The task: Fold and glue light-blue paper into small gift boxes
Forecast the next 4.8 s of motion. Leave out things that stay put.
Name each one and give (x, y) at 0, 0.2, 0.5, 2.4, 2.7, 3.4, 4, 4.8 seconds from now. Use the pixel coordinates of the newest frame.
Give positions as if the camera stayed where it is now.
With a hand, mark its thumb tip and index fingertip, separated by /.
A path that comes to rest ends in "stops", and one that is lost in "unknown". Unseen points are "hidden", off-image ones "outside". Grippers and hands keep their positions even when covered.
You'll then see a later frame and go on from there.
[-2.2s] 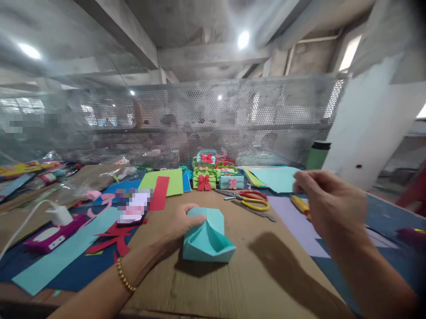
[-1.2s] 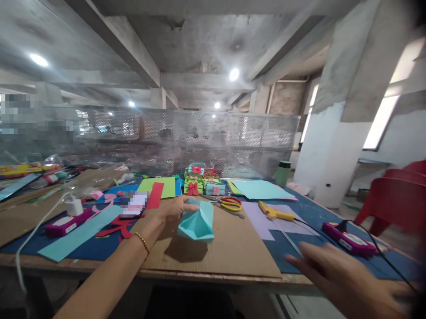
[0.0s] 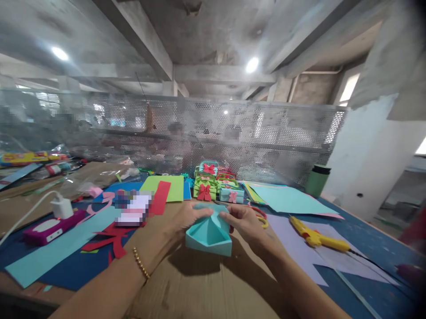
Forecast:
light-blue folded paper box: (209, 231) (211, 237) (214, 240) (210, 232) (212, 234) (215, 230) (215, 227) (212, 226)
right hand: (219, 212)/(226, 223) (219, 212)/(223, 222) (219, 215)/(227, 223) (223, 216)/(227, 218) (221, 212)/(224, 221) (224, 211)/(227, 221) (226, 213)/(220, 212) (226, 217)/(217, 207)

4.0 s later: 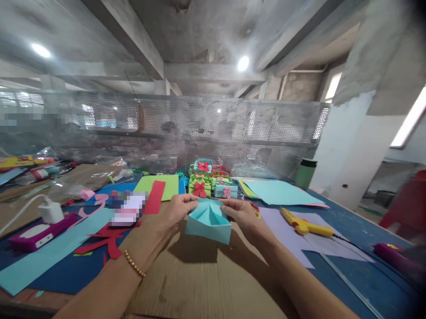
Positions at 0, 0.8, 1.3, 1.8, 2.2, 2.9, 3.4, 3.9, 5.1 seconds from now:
light-blue folded paper box: (209, 222) (206, 221) (205, 221) (207, 220) (205, 222) (205, 224) (204, 233) (207, 238) (209, 233)
right hand: (219, 207)/(214, 207) (219, 210)/(210, 202) (218, 210)/(211, 203) (220, 209)/(213, 205) (220, 208)/(215, 207) (218, 206)/(224, 203) (216, 209)/(218, 208) (210, 210)/(218, 221) (213, 209)/(222, 218)

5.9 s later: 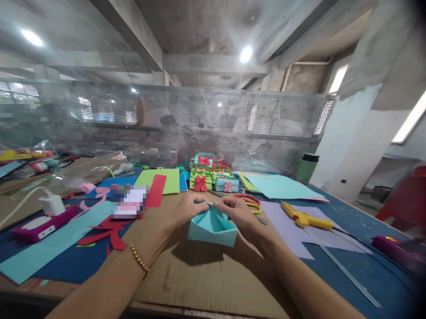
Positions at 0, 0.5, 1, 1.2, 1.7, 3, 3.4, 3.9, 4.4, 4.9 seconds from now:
left hand: (209, 207)/(209, 210) (210, 209)/(207, 216) (209, 208)/(207, 214) (213, 209)/(206, 217) (209, 204)/(205, 211) (211, 207)/(204, 217) (211, 208)/(206, 216) (210, 208)/(205, 215) stops
right hand: (212, 203)/(222, 212) (213, 208)/(220, 212) (213, 209)/(220, 214) (213, 210)/(219, 216) (215, 206)/(223, 215) (215, 212)/(222, 217) (216, 206)/(224, 219) (213, 207)/(222, 218) stops

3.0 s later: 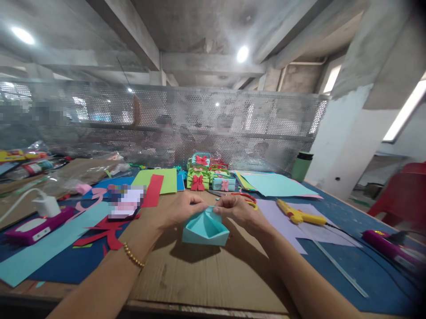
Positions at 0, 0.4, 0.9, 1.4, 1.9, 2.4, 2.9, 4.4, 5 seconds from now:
light-blue folded paper box: (206, 228) (205, 225) (206, 225) (208, 226) (208, 228) (213, 223) (210, 228) (204, 227) (200, 221)
left hand: (208, 206)/(201, 215) (207, 206)/(202, 214) (207, 206)/(202, 213) (206, 206)/(198, 215) (206, 206)/(198, 213) (205, 201)/(198, 211) (209, 206)/(200, 213) (199, 205)/(195, 208) (200, 201)/(197, 205)
right hand: (211, 210)/(218, 215) (212, 204)/(220, 217) (209, 205)/(218, 216) (209, 207)/(214, 214) (209, 206)/(213, 214) (214, 204)/(216, 211) (211, 208)/(213, 214) (233, 204)/(227, 219) (220, 222)/(226, 231)

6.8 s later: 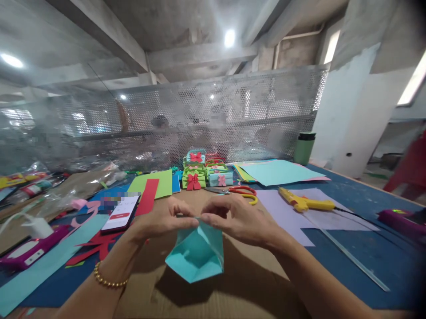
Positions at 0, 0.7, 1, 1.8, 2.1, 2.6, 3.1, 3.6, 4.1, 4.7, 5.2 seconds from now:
light-blue folded paper box: (197, 251) (202, 233) (205, 235) (208, 229) (207, 230) (206, 230) (206, 228) (203, 227) stops
left hand: (200, 221)/(193, 231) (194, 214)/(191, 215) (203, 266)/(211, 215) (214, 254)/(211, 203) (213, 248)/(210, 205) (210, 249)/(207, 206) (206, 255)/(208, 207) (207, 249)/(207, 207) (201, 240)/(207, 212) (202, 241)/(208, 214) (201, 245)/(209, 211)
right hand: (202, 218)/(205, 222) (211, 214)/(210, 217) (208, 215)/(209, 218) (206, 208)/(210, 213) (206, 208)/(209, 214) (206, 209)/(209, 215) (206, 208)/(208, 214) (206, 211)/(206, 216) stops

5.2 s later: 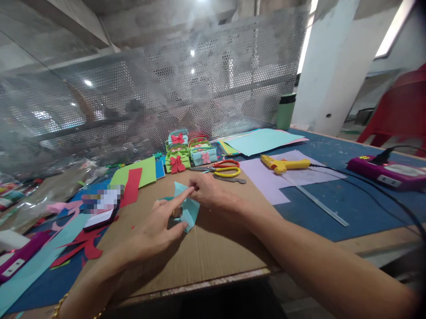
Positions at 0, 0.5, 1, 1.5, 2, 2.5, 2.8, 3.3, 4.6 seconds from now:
light-blue folded paper box: (186, 207) (185, 207) (186, 207) (185, 211) (181, 210) (179, 207) (174, 203) (176, 187) (168, 193)
left hand: (184, 221)/(191, 189) (183, 214)/(187, 187) (185, 216)/(191, 191) (182, 219)/(190, 189) (174, 217)/(163, 174) (175, 216)/(177, 204) (172, 210)/(172, 202) (165, 205)/(173, 187) (169, 197)/(175, 191)
right hand: (189, 192)/(191, 195) (190, 190)/(190, 194) (185, 191)/(191, 195) (188, 195)/(190, 199) (183, 193)/(189, 198) (185, 191)/(186, 198) (178, 193)/(181, 197) (180, 183)/(183, 180) (168, 190)/(173, 186)

